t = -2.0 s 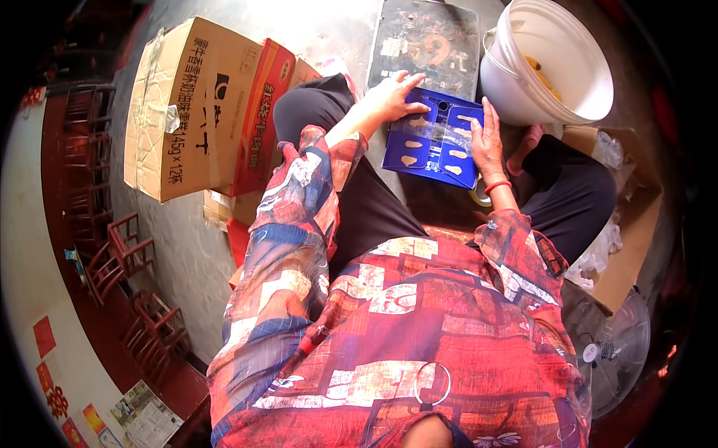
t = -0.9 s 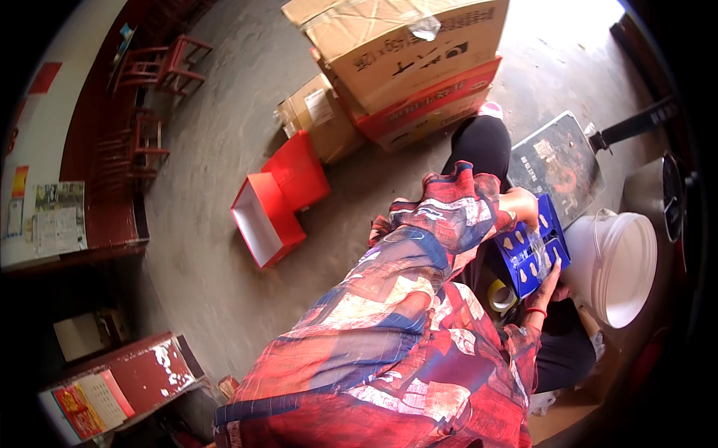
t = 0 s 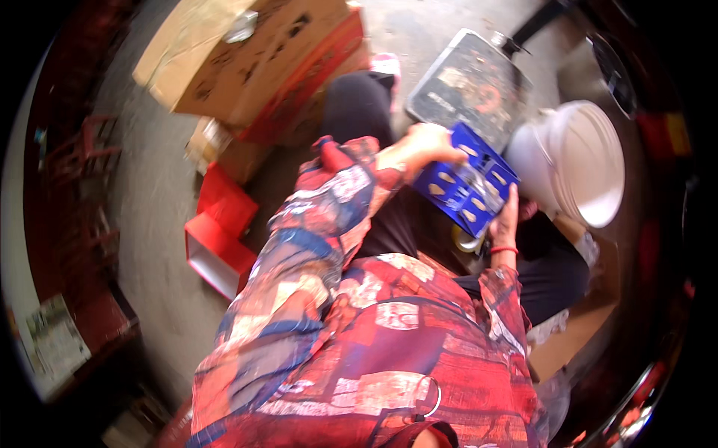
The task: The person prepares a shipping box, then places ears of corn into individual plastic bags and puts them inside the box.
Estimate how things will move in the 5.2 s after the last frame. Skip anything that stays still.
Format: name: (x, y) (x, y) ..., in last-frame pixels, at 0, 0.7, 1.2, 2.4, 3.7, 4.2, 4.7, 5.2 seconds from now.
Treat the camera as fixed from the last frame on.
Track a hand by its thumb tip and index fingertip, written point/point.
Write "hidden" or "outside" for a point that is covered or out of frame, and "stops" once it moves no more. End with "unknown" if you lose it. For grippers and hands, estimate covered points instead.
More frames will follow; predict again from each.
blue printed carton: (467, 179) (454, 177) (456, 178) (477, 197) stops
left hand: (467, 163)/(438, 154) (455, 141)/(447, 140) (458, 141)/(423, 150) (459, 168)/(457, 168) (459, 183)/(457, 181) (455, 182)/(457, 177) (465, 177)/(456, 185) (461, 180)/(457, 180)
right hand: (513, 183)/(497, 175) (504, 188)/(479, 179) (503, 192)/(483, 183) (535, 203)/(526, 198) stops

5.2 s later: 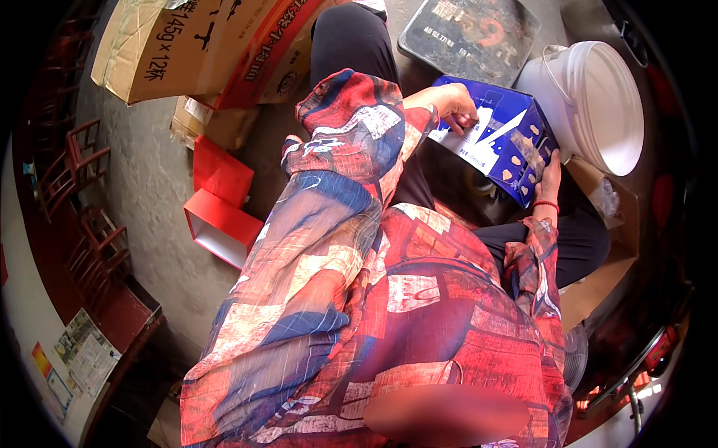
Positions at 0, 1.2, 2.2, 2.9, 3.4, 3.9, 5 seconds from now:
blue printed carton: (497, 139) (495, 138) (492, 122) (482, 123) (533, 135) outside outside
left hand: (479, 121)/(475, 121) (471, 109)/(473, 97) (475, 72)/(455, 69) (460, 64)/(455, 89) (521, 76)/(495, 96) outside outside
right hand: (556, 150)/(546, 145) (553, 147)/(543, 141) (544, 125)/(521, 114) (516, 140)/(504, 130) (579, 166)/(559, 147) unknown

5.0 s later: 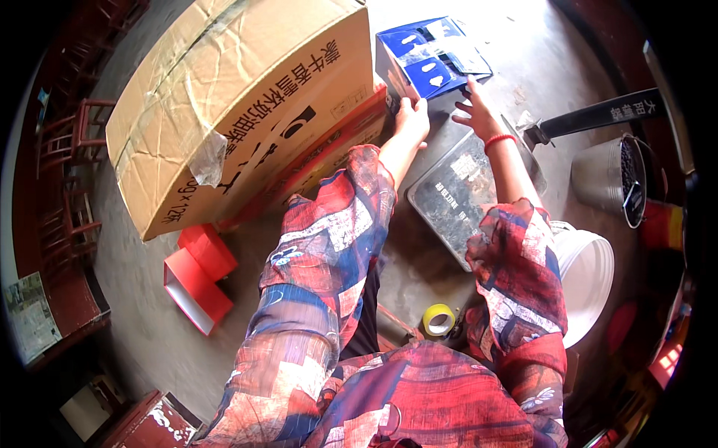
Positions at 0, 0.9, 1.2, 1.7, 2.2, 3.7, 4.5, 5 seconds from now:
small brown cardboard box: (203, 199) (203, 199) (203, 199) (203, 199) (203, 199) (203, 199) (180, 232) (42, 327)
left hand: (427, 100)/(416, 103) (451, 116)/(440, 105) (448, 108)/(427, 96) (478, 164)/(480, 152) (294, 287)/(300, 282) (242, 261)/(238, 252) (149, 229)/(150, 228) unknown
right hand: (468, 78)/(472, 83) (461, 136)/(449, 135) (430, 295)/(429, 279) (443, 315)/(447, 302) (465, 300)/(463, 292) (476, 318)/(476, 311) (453, 316)/(453, 309) (445, 303)/(445, 295)

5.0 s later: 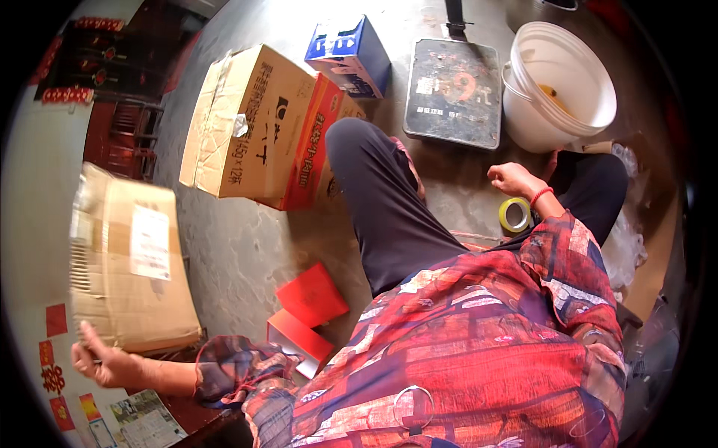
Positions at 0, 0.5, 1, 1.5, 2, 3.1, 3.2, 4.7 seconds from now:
small brown cardboard box: (129, 263) (395, 57) (459, 116) (478, 160) (476, 158) (467, 175) (466, 176) (467, 160)
left hand: (80, 328)/(81, 334) (280, 48)/(269, 30) (425, 131)/(436, 123) (415, 171)/(411, 166) (416, 152)/(414, 136) (415, 158)/(412, 140) (411, 157)/(410, 142) (412, 127)/(411, 117)
right hand: (494, 182)/(490, 177) (523, 129)/(520, 115) (503, 158)/(493, 147) (494, 196)/(490, 194) (498, 187)/(491, 186) (500, 207)/(496, 204) (500, 199)/(498, 201) (636, 204)/(636, 197)

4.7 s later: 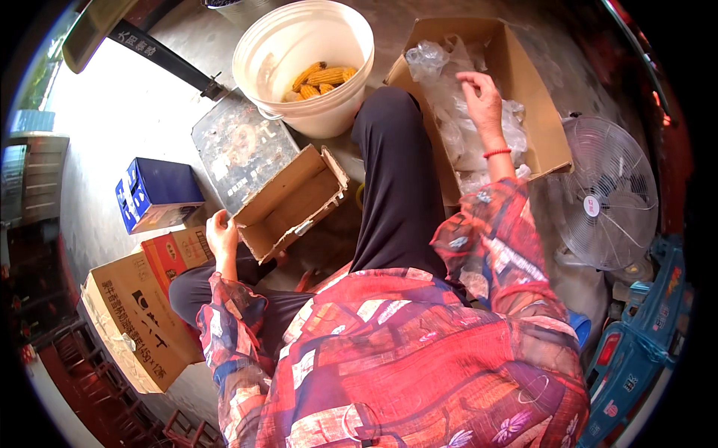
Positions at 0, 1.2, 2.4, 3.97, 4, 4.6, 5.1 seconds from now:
clear plastic bag: hidden (291, 109) (256, 195) (250, 189) (258, 183) (221, 165) (216, 165)
left hand: (230, 221)/(223, 212) (238, 206)/(228, 176) (227, 198)/(225, 192) (248, 193)/(239, 174) (244, 193)/(235, 177) (195, 160)/(197, 162) (198, 163)/(198, 169)
right hand: (464, 86)/(459, 81) (312, 97)/(293, 94) (305, 183)/(280, 184) (276, 187)/(273, 165) (278, 185)/(273, 165) (312, 57)/(307, 59) (331, 78)/(324, 73)

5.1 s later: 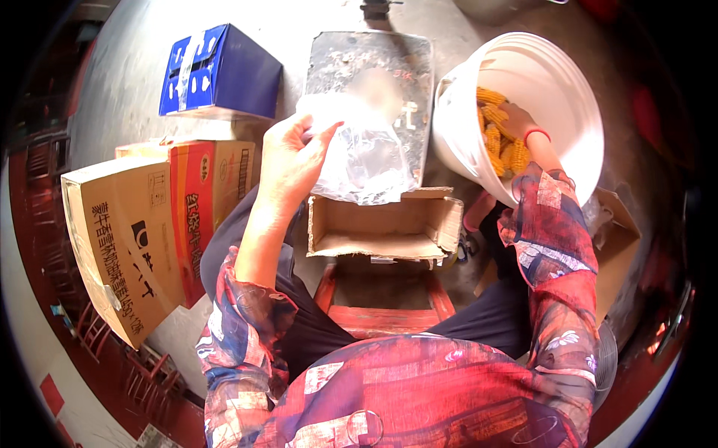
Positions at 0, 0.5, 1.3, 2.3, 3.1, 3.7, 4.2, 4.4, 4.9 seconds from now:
clear plastic bag: (359, 151) (374, 166) (349, 169) (406, 109) (402, 127) (372, 120) (380, 153) (385, 140) (386, 109)
ear of corn: (497, 116) (514, 108) (562, 85) (432, 81) (376, 111) (327, 118) (344, 125) (345, 124) (297, 112)
left hand: (336, 126)/(328, 130) (364, 141)/(362, 128) (352, 118)/(349, 106) (450, 262)/(464, 217) (409, 161)/(372, 99) (359, 134)/(371, 111) (380, 172)/(376, 133) (382, 171)/(378, 129) (351, 142)/(336, 109)
right hand: (503, 123)/(500, 109) (489, 111)/(491, 98) (598, 102)/(590, 98) (467, 139)/(452, 117) (442, 154)/(422, 135) (410, 178)/(402, 145) (498, 133)/(495, 93) (417, 176)/(430, 122) (473, 142)/(457, 119)

